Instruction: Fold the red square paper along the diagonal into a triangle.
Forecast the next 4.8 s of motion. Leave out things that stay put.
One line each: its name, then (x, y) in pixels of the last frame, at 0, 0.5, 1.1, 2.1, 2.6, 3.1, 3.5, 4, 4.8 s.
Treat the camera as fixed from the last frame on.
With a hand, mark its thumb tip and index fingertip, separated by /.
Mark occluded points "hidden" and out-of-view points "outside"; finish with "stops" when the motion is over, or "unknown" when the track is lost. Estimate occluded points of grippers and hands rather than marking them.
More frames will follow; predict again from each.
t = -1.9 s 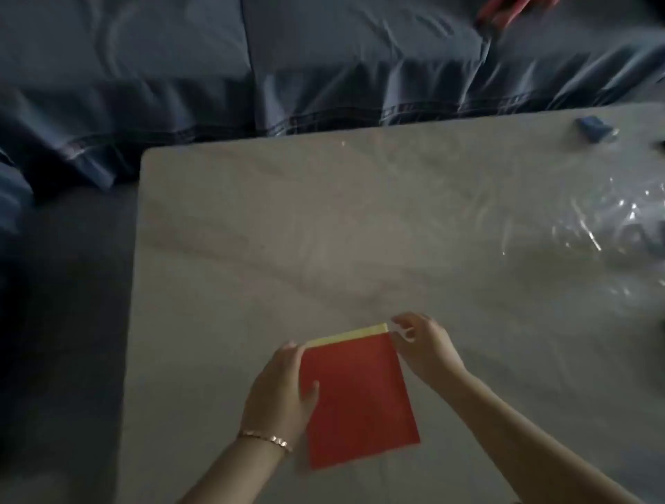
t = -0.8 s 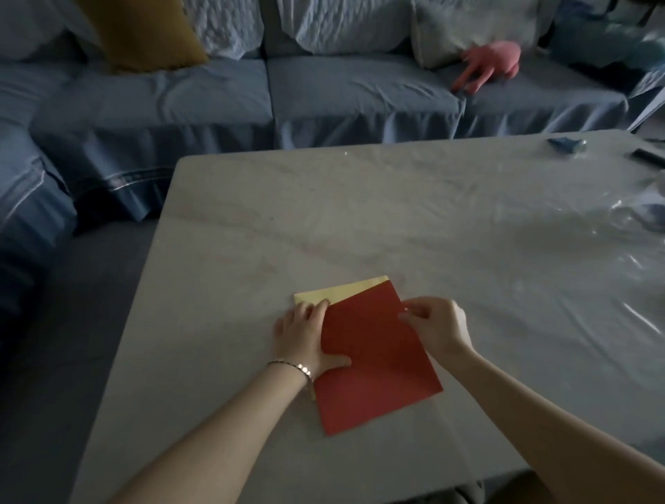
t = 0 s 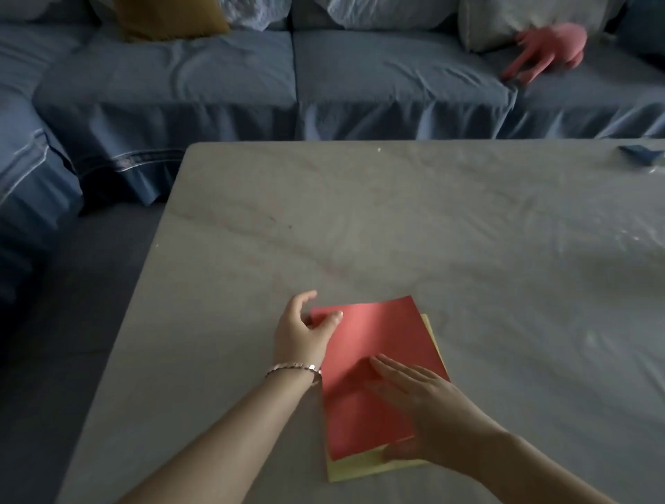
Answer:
red square paper: (376, 369) (380, 386) (373, 392) (378, 408) (388, 407) (382, 404) (377, 398) (377, 411) (379, 438)
left hand: (338, 310)/(320, 292) (336, 415)/(340, 409) (367, 465)/(339, 390) (347, 426)/(355, 432) (356, 439)/(347, 432) (358, 418)/(338, 403) (375, 402)/(332, 354) (362, 406)/(356, 392) (348, 405)/(352, 406)
right hand: (379, 456)/(369, 397) (381, 452)/(356, 406) (390, 462)/(378, 428) (401, 448)/(412, 432) (420, 439)/(423, 443) (402, 392)/(409, 384) (383, 375)/(389, 367) (396, 393)/(407, 395) (396, 399)/(412, 391)

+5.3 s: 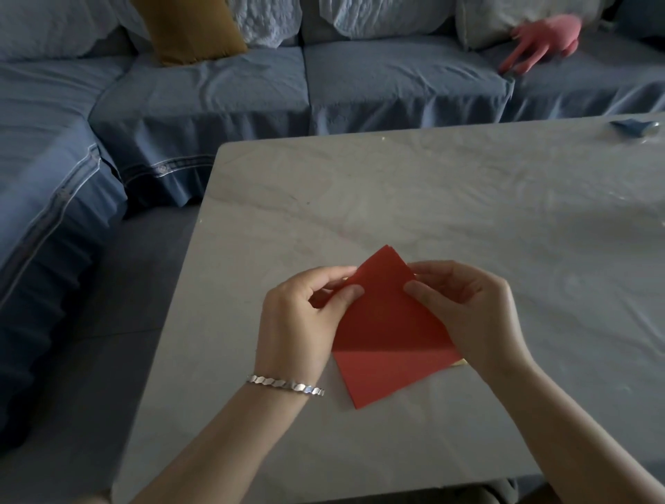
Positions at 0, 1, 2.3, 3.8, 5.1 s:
red square paper: (388, 310) (387, 315) (263, 339) (271, 349) (266, 356)
left hand: (363, 285)/(365, 266) (359, 287)/(371, 274) (232, 319)/(216, 346) (236, 332)/(222, 351) (241, 331)/(234, 344)
right hand: (399, 282)/(402, 266) (403, 282)/(399, 267) (283, 347)/(288, 359) (298, 318)/(299, 290) (262, 449)/(286, 337)

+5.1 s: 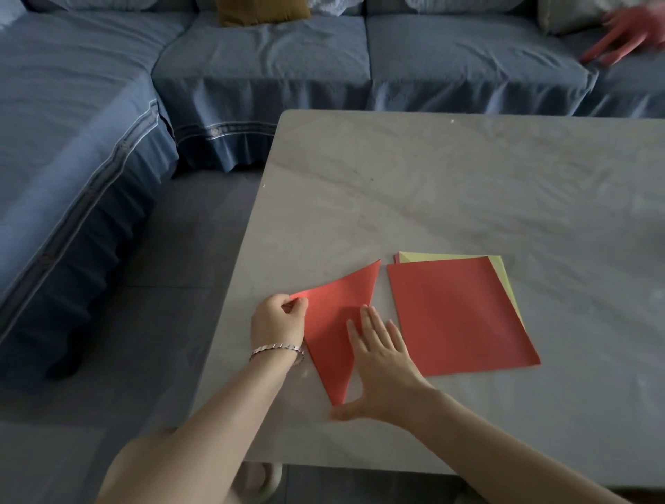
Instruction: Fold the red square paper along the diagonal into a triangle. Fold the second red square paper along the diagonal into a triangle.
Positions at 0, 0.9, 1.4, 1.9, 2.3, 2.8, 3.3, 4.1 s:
red square paper: (335, 324) (324, 239) stops
red square paper: (459, 315) (457, 311) (459, 308) (459, 309) (464, 302) (464, 310) (463, 314) (489, 316)
left hand: (306, 297)/(299, 309) (433, 358)/(430, 299) (434, 352)/(434, 316) (432, 362)/(434, 317) (446, 331)/(430, 327) (413, 297)/(385, 305) (407, 313)/(413, 299) (476, 306)/(457, 303)
right hand: (325, 412)/(351, 309) (448, 371)/(451, 341) (448, 364)/(432, 324) (449, 367)/(436, 321) (437, 348)/(432, 310) (503, 337)/(502, 330) (488, 323)/(494, 323) (489, 291)/(505, 293)

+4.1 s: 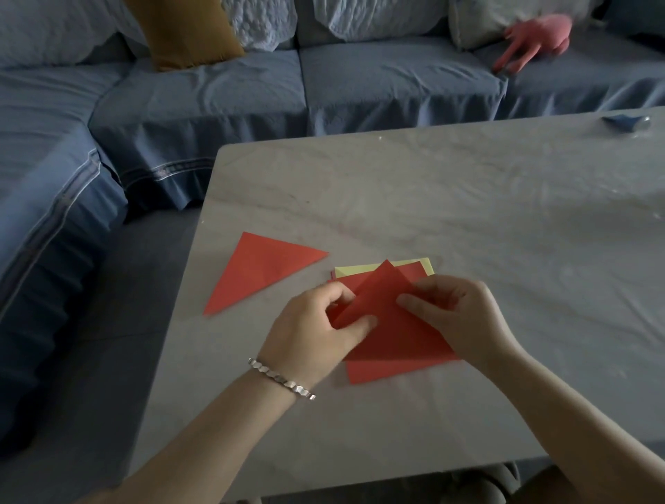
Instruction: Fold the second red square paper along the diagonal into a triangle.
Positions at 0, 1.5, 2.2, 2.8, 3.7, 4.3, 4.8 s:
red square paper: (389, 320) (390, 327) (386, 331) (370, 342) (284, 343) stops
left hand: (379, 312)/(361, 312) (358, 296)/(367, 271) (361, 300)/(373, 273) (352, 304)/(361, 285) (255, 326)/(253, 323) (253, 330)/(251, 329) (251, 330)/(250, 327)
right hand: (392, 296)/(400, 297) (400, 285)/(400, 278) (395, 291)/(395, 275) (375, 302)/(375, 291) (282, 351)/(288, 353) (305, 340)/(305, 325) (303, 290)/(305, 270)

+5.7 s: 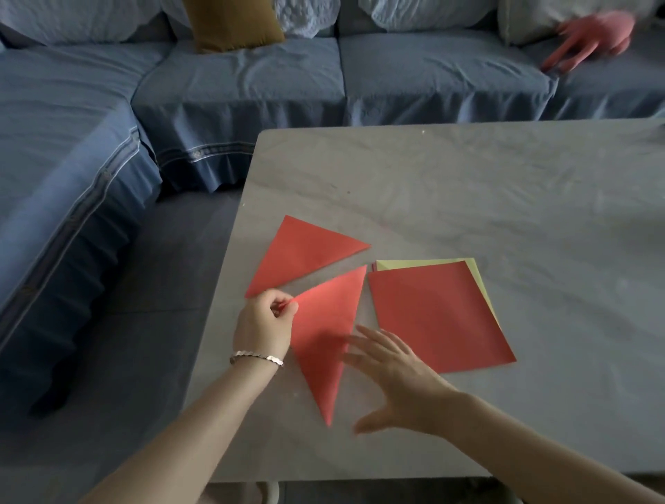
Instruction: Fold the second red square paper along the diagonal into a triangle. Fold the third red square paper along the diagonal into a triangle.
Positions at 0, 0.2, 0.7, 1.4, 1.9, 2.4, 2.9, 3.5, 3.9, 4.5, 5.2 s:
red square paper: (326, 330) (315, 260) (317, 252) stops
red square paper: (439, 315) (439, 315) (435, 320) (442, 310) (442, 298) (461, 285) (429, 310) (406, 329) (426, 323) (449, 327) (449, 331)
red square paper: hidden hidden hidden hidden hidden hidden (487, 280) (475, 376) stops
left hand: (291, 300)/(293, 300) (293, 227)/(291, 220) (400, 312)/(367, 289) (381, 317)/(377, 315) (418, 323)/(415, 321) (445, 313)/(436, 300) (387, 310)/(390, 315) (366, 305)/(347, 308) (366, 327)/(371, 314) (420, 302)/(411, 288) (421, 294)/(427, 276)
right hand: (351, 423)/(339, 346) (406, 347)/(403, 325) (450, 329)/(466, 299) (432, 358)/(420, 354) (425, 339)/(428, 322) (421, 332)/(441, 319) (459, 305)/(460, 301) (439, 362)/(429, 357) (443, 309)/(442, 302) (437, 301)/(455, 297) (436, 302)/(450, 285)

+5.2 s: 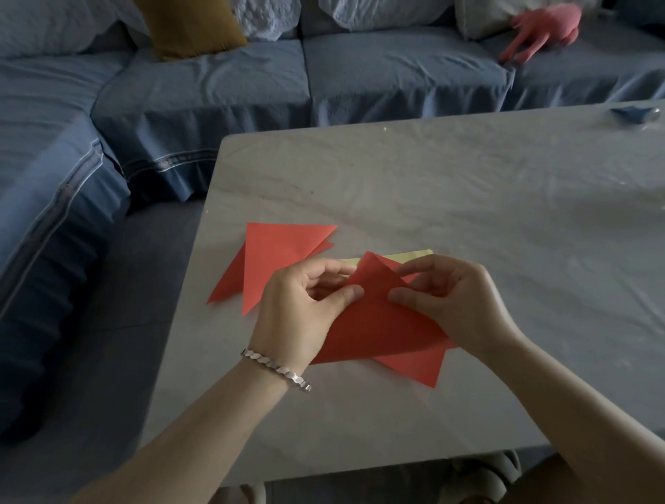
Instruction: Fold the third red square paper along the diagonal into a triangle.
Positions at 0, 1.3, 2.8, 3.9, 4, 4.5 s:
red square paper: (376, 320) (377, 317) (350, 341) (289, 345) (290, 345) (293, 339)
left hand: (365, 287)/(366, 269) (364, 279)/(375, 258) (351, 292)/(354, 282) (257, 334)/(253, 335) stops
right hand: (381, 293)/(391, 276) (385, 276)/(382, 258) (357, 291)/(343, 276) (287, 346)/(283, 333) (300, 346)/(295, 337) (308, 299)/(312, 284)

